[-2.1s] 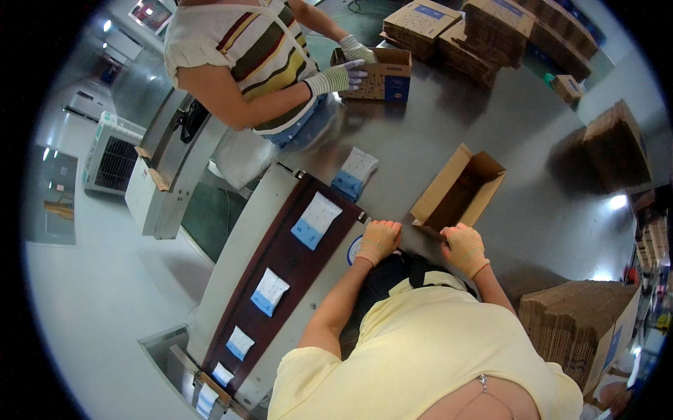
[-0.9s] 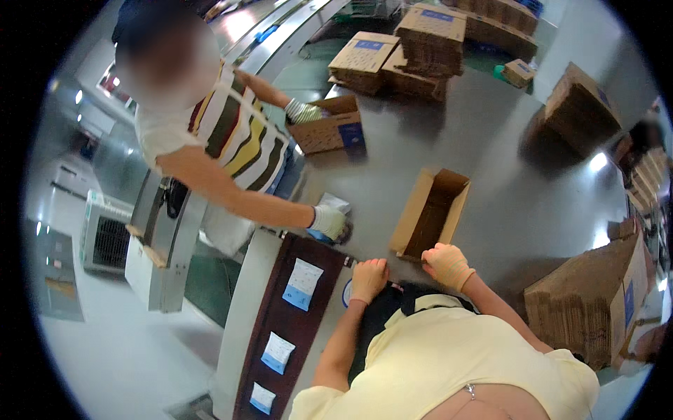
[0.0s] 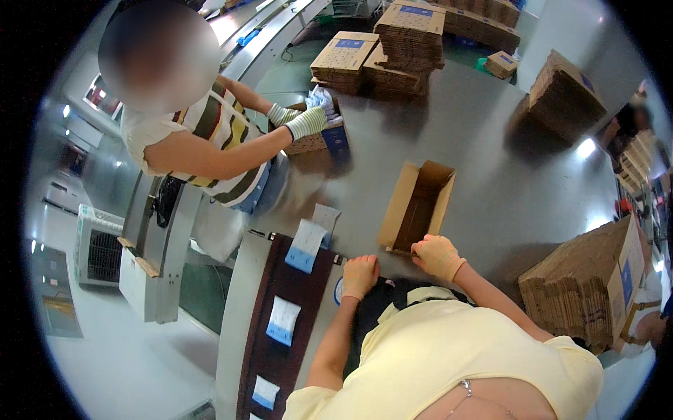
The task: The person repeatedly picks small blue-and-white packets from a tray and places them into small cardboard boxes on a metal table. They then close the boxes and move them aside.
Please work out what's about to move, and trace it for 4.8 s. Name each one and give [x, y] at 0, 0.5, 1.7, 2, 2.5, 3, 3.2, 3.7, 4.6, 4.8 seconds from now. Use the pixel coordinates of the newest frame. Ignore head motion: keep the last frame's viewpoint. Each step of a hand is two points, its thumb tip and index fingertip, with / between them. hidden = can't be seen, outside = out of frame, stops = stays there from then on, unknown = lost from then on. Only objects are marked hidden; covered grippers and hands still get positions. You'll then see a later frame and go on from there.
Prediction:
small cardboard box: [417, 208] [417, 208] [410, 207] [409, 212] [396, 204] [387, 198] [388, 204] [395, 201] [410, 214] [411, 214]
bunch of blue-and-white packets: [325, 223] [325, 223] [322, 204] [376, 190] [383, 150] [415, 200] [418, 198] [412, 208] [405, 222] [405, 222]
bunch of blue-and-white packets: hidden hidden hidden hidden hidden [343, 202] [343, 202] [343, 202] [298, 288] [310, 226]
left hand: [376, 264]/[372, 264] [378, 257]/[378, 252] [321, 221]/[309, 221] [355, 226]/[354, 206] [358, 193]/[345, 169] [394, 231]/[394, 203] [387, 229]/[395, 181] [403, 229]/[410, 217] [296, 289]/[282, 283] [305, 222]/[300, 226]
right hand: [416, 262]/[420, 255] [416, 250]/[419, 245] [412, 247]/[415, 244] [415, 249]/[417, 246] [408, 246]/[409, 242] [405, 249]/[405, 247] [406, 251]/[404, 248] [408, 248]/[406, 247] [413, 250]/[413, 248] [415, 250]/[414, 248]

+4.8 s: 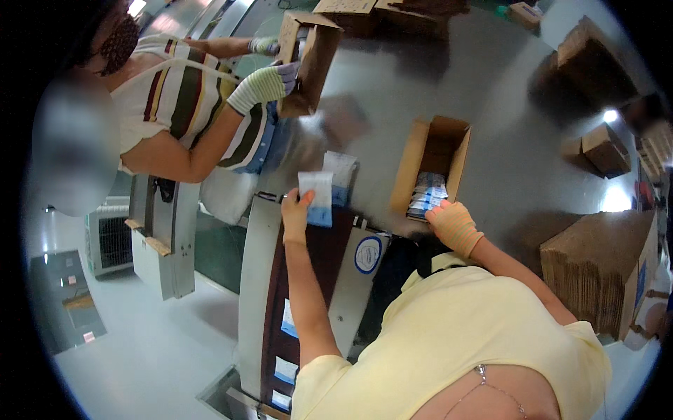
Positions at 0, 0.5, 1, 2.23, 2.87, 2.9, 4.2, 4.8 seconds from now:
small cardboard box: [432, 170] [431, 170] [434, 166] [429, 168] [434, 167] [435, 167] [446, 165] [543, 153]
bunch of blue-and-white packets: [318, 197] [376, 174] [431, 170] [436, 175] [436, 175] [436, 175] [436, 175] hidden
bunch of blue-and-white packets: hidden hidden [331, 190] [331, 190] [328, 183] [334, 179] [446, 142] [554, 146]
left hand: [313, 191]/[307, 191] [371, 188]/[364, 166] [420, 182]/[423, 152] [297, 274]/[289, 265] [320, 178]/[310, 175] [327, 170]/[317, 167] [437, 166]/[446, 133] [381, 177]/[385, 171]
right hand: [435, 224]/[435, 222] [431, 229]/[429, 225] [426, 227]/[424, 225] [435, 222]/[434, 216] [435, 223]/[433, 218] [435, 222]/[434, 218] [426, 220]/[425, 216] [517, 174]/[519, 177]

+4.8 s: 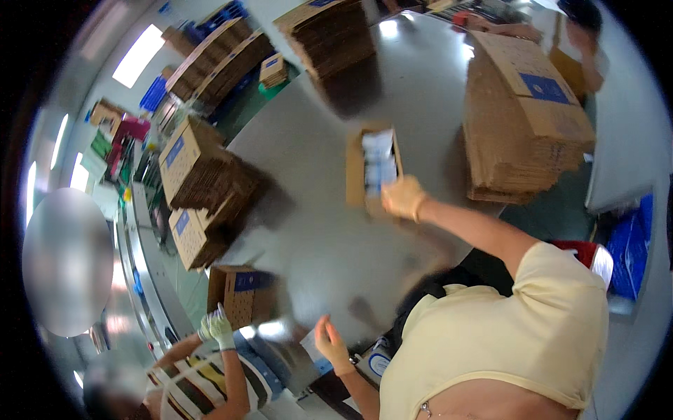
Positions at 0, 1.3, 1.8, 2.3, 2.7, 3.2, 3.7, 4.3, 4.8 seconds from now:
small cardboard box: [375, 168] [487, 29] hidden hidden hidden hidden hidden hidden hidden
small cardboard box: [531, 84] [388, 166] [330, 232] [351, 256] [361, 266] [340, 253] [359, 267] [353, 272] [362, 269]
left hand: [327, 324]/[326, 317] [382, 217]/[366, 203] [346, 269]/[327, 269] [345, 288]/[344, 285] [344, 264]/[346, 276] [329, 268]/[331, 263] [343, 276]/[340, 281] [367, 277]/[338, 267] [390, 321]/[387, 321]
right hand: [389, 199]/[393, 196] [397, 190]/[404, 159] [382, 229]/[388, 195] [395, 273]/[379, 256] [398, 254]/[382, 250] [417, 259]/[393, 249] [402, 293]/[397, 291] [406, 288]/[405, 285] [408, 287]/[409, 278]

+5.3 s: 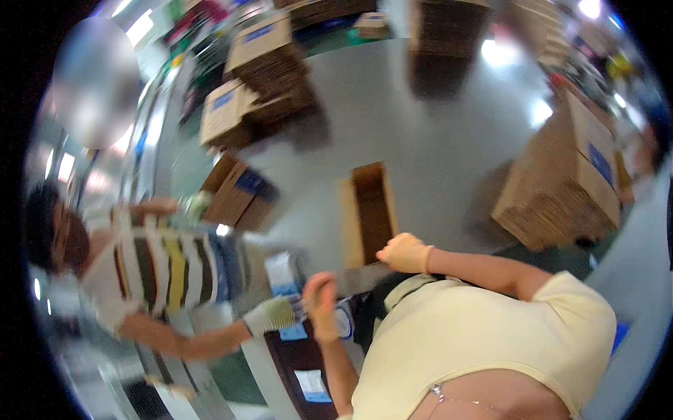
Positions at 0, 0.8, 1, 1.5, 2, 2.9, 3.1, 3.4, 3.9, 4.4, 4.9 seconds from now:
small cardboard box: [369, 215] [365, 213] [365, 214] [372, 209] [366, 214] [362, 215] [354, 216] [364, 208] stops
left hand: [328, 284]/[329, 277] [310, 263]/[308, 258] [315, 263]/[312, 258] [283, 309]/[282, 292] [344, 299]/[343, 295] [358, 268]/[355, 261] [355, 268]/[353, 262] [354, 285]/[351, 283] [355, 293]/[353, 293] [349, 301]/[346, 300] [330, 403]/[316, 401]
right hand: [391, 262]/[392, 260] [381, 264]/[381, 255] [382, 264]/[383, 256] [387, 260]/[386, 256] [389, 261]/[392, 257] [377, 261]/[379, 255] [372, 261]/[373, 255] [385, 257]/[387, 253] [387, 257]/[391, 250] stops

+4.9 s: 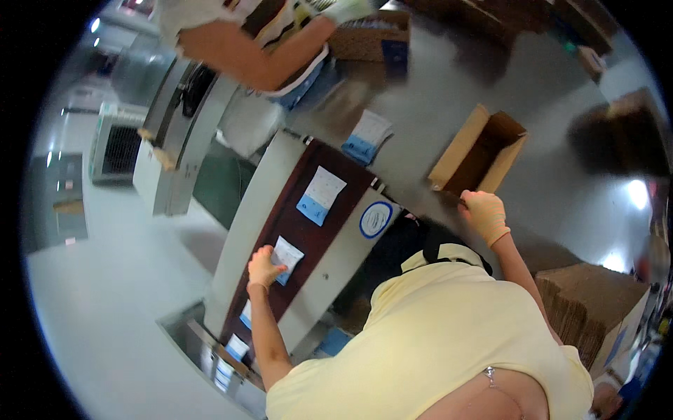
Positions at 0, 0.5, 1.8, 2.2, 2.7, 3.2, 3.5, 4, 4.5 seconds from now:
bunch of blue-and-white packets: [367, 138] [363, 139] [470, 178] [476, 187] stops
bunch of blue-and-white packets: hidden hidden [375, 140] [375, 140] [375, 140] [288, 270] [316, 142] [409, 152] [476, 150]
left hand: [282, 268]/[272, 256] [358, 141]/[348, 135] [454, 176]/[463, 153] [478, 179]/[478, 173] [401, 195]/[403, 190] [285, 272]/[274, 261] [315, 143]/[310, 143] [401, 159]/[391, 136] [464, 164]/[472, 134]

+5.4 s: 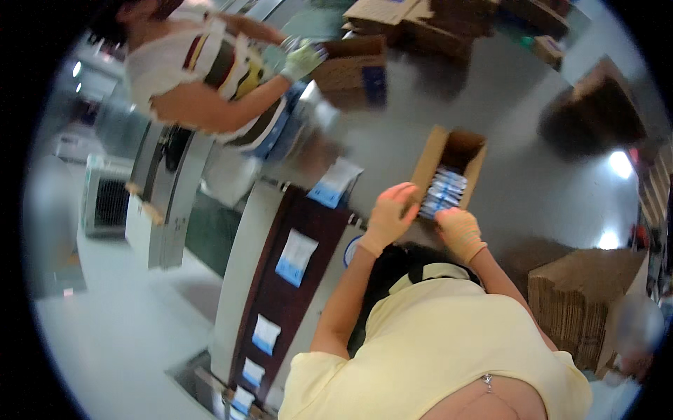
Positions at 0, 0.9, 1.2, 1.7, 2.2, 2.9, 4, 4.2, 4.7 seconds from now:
small cardboard box: [449, 173] [447, 178] [448, 175] [449, 176] [454, 177] [515, 186] [658, 268] stops
bunch of blue-and-white packets: [437, 205] [437, 205] [437, 205] [437, 205] [437, 205] [469, 203] hidden hidden hidden
bunch of blue-and-white packets: [449, 184] [449, 184] [449, 184] [449, 184] [449, 184] [481, 184] hidden hidden hidden
bunch of blue-and-white packets: [335, 183] [261, 264] [292, 183] [381, 180] [449, 149] [489, 157] hidden hidden hidden
left hand: [414, 208]/[414, 190] [260, 268]/[255, 261] [290, 183]/[290, 179] [370, 188]/[365, 166] [438, 166]/[440, 128] [448, 187]/[455, 164] [429, 207]/[434, 192] [421, 217]/[424, 203] [619, 302]/[633, 269]
right hand: [442, 228]/[443, 223] [442, 231]/[443, 225] [441, 230]/[442, 226] [438, 230]/[437, 228] [431, 233]/[431, 229] [454, 220]/[457, 221] [472, 262]/[473, 264] [494, 277]/[491, 271] [598, 354]/[591, 363]

